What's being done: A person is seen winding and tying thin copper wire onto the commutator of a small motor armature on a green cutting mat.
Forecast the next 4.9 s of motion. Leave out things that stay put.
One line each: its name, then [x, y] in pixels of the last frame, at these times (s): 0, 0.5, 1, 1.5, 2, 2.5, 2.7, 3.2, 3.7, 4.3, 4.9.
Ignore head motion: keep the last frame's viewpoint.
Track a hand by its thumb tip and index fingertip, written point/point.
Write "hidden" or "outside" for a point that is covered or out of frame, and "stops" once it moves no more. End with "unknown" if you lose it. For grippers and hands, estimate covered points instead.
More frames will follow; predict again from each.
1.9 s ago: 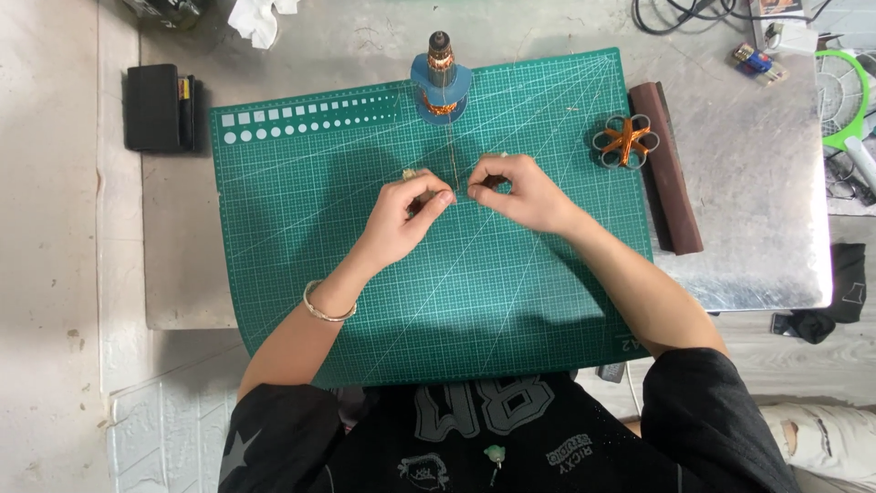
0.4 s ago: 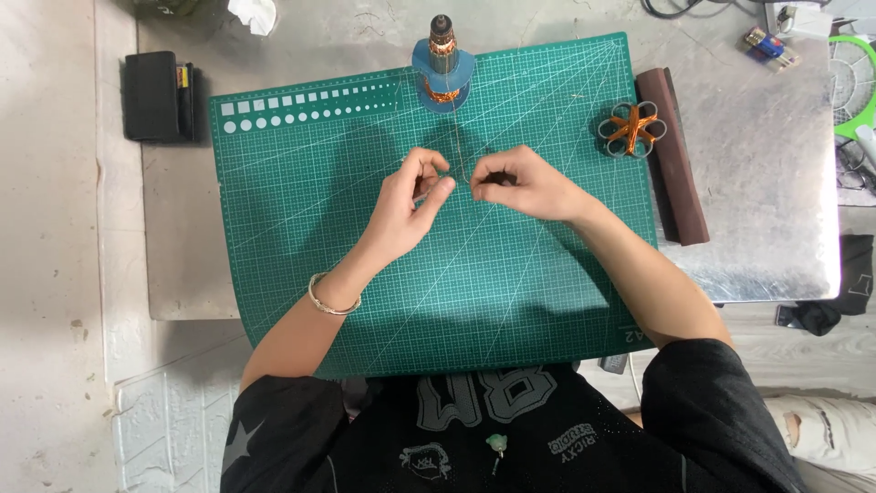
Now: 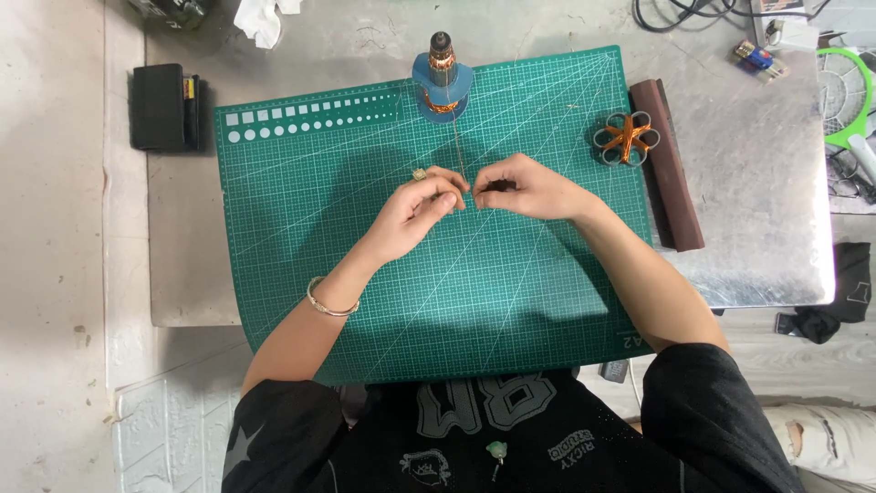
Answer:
left hand: [452, 195]/[463, 209] [462, 210]/[470, 216] [461, 205]/[459, 198] [453, 196]/[461, 208] [450, 201]/[464, 211] [458, 209]/[472, 220] [463, 213]/[471, 217] [469, 215]/[471, 219] [447, 187]/[445, 182] [463, 216]/[468, 225] [470, 217]/[470, 220]
right hand: [480, 198]/[469, 210] [470, 187]/[465, 195] [468, 188]/[468, 198] [473, 189]/[471, 200] [474, 191]/[469, 200] [475, 201]/[473, 211] [472, 193]/[466, 197] [465, 191]/[457, 196] [480, 195]/[472, 201] [483, 201]/[480, 209] [462, 199]/[459, 208]

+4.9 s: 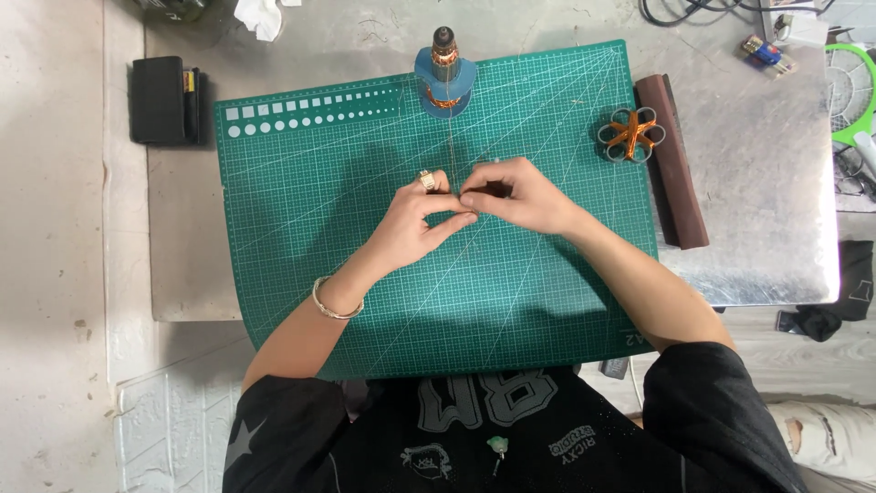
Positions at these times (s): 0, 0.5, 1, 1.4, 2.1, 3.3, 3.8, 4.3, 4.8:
left hand: [471, 216]/[471, 219] [473, 223]/[472, 224] [454, 190]/[461, 194] [459, 206]/[470, 213] [468, 217]/[472, 220] [464, 205]/[473, 206] [464, 211]/[476, 226] [472, 216]/[477, 221] [471, 214]/[476, 218]
right hand: [463, 197]/[460, 207] [464, 197]/[459, 200] [478, 198]/[469, 203] [477, 204]/[469, 212] [471, 193]/[469, 202] [480, 199]/[466, 208] [482, 201]/[478, 213] [470, 188]/[473, 197] [470, 192]/[465, 199]

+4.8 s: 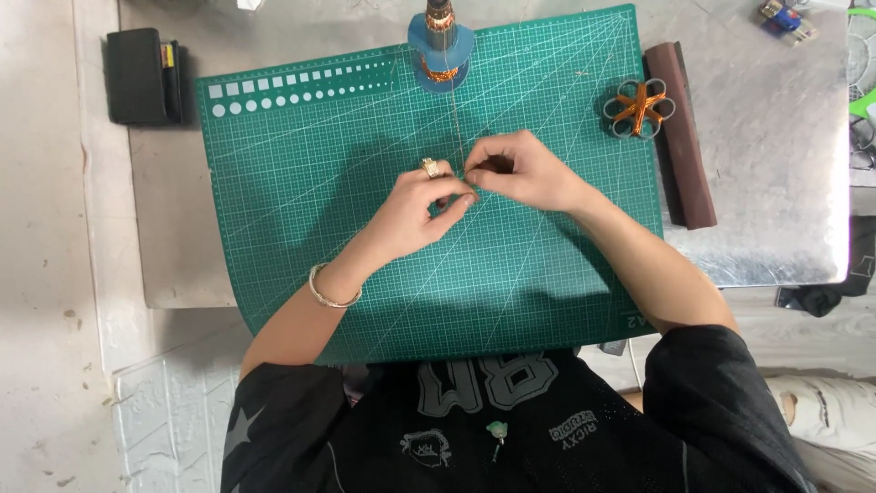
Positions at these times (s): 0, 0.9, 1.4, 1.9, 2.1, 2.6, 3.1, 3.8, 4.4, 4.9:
left hand: [468, 199]/[474, 203] [454, 200]/[468, 208] [470, 208]/[475, 206] [471, 214]/[469, 217] [464, 194]/[450, 186] [462, 193]/[470, 204] [473, 203]/[476, 206] [447, 172]/[447, 177] [460, 192]/[465, 206] [466, 195]/[465, 200]
right hand: [467, 175]/[462, 184] [487, 166]/[480, 173] [467, 176]/[465, 188] [467, 176]/[464, 190] [476, 181]/[468, 195] [479, 182]/[471, 196] [465, 173]/[466, 181] [475, 176]/[466, 186] [470, 184]/[461, 196] [459, 180]/[450, 184]

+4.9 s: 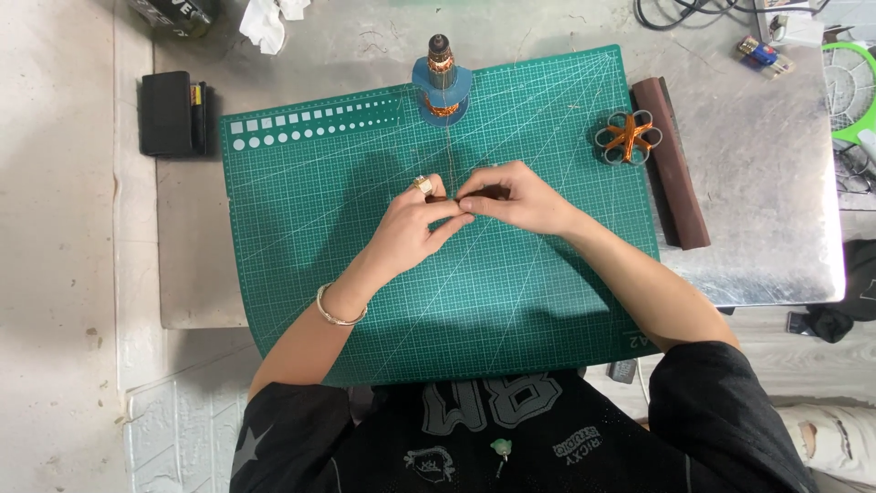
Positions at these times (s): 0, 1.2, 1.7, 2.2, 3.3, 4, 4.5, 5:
left hand: [466, 216]/[466, 221] [463, 215]/[477, 223] [470, 222]/[471, 230] [471, 218]/[472, 226] [448, 201]/[461, 209] [461, 221]/[468, 224] [469, 225]/[474, 223] [460, 211]/[455, 202]
right hand: [460, 202]/[451, 206] [469, 209]/[450, 216] [466, 201]/[459, 208] [467, 198]/[464, 205] [489, 188]/[481, 193] [475, 210]/[470, 221] [462, 203]/[464, 211] [478, 202]/[467, 210]

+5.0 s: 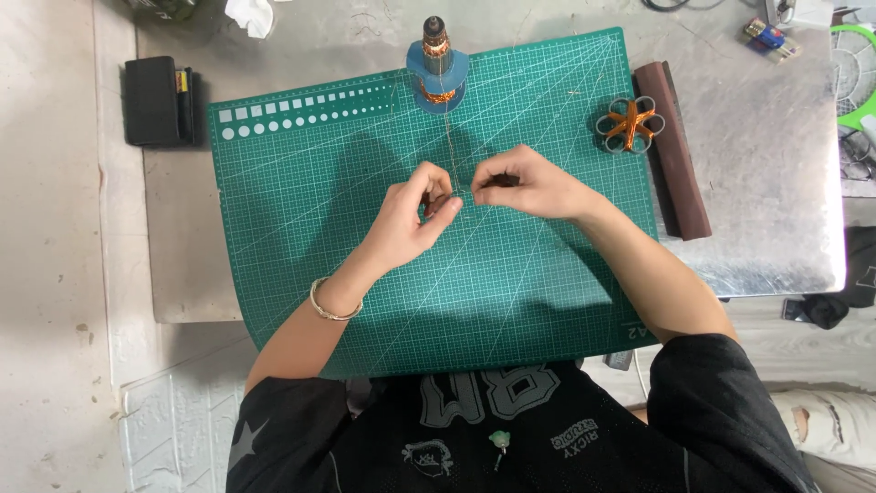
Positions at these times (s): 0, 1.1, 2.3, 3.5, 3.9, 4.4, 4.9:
left hand: [458, 203]/[452, 194] [468, 214]/[478, 217] [456, 207]/[468, 217] [465, 215]/[468, 219] [457, 196]/[466, 195] [453, 197]/[465, 200] [459, 212]/[470, 213]
right hand: [475, 194]/[465, 202] [471, 178]/[463, 184] [488, 178]/[476, 187] [468, 189]/[462, 202] [476, 193]/[463, 203] [480, 189]/[469, 198] [481, 189]/[472, 197]

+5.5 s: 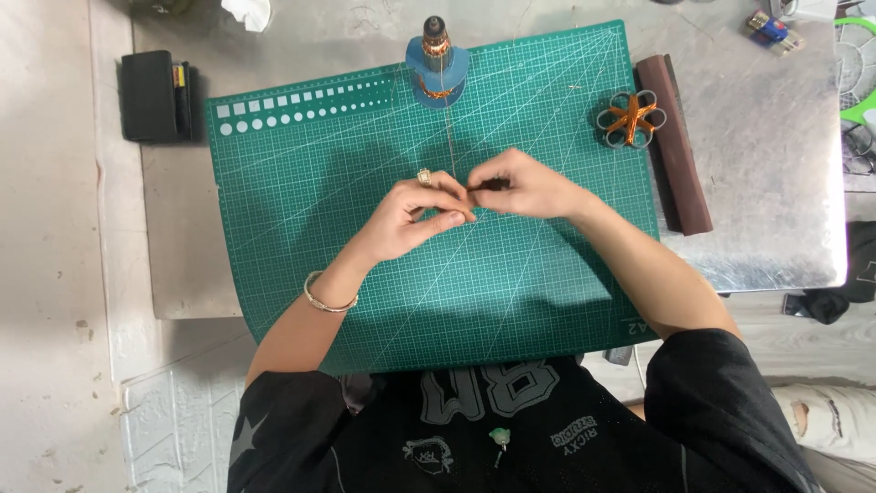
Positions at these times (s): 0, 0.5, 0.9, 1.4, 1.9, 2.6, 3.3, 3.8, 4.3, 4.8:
left hand: [463, 216]/[473, 219] [473, 221]/[477, 221] [455, 201]/[466, 197] [458, 211]/[468, 220] [469, 216]/[476, 218] [445, 191]/[451, 201] [465, 210]/[472, 212] [475, 217]/[473, 218] [451, 185]/[453, 176] [456, 201]/[465, 211]
right hand: [477, 196]/[456, 201] [460, 197]/[457, 203] [476, 185]/[468, 197] [477, 186]/[470, 195] [462, 185]/[465, 198] [485, 178]/[482, 183] [472, 165]/[469, 175] [463, 191]/[460, 199] [478, 182]/[472, 191] [476, 175]/[474, 184]

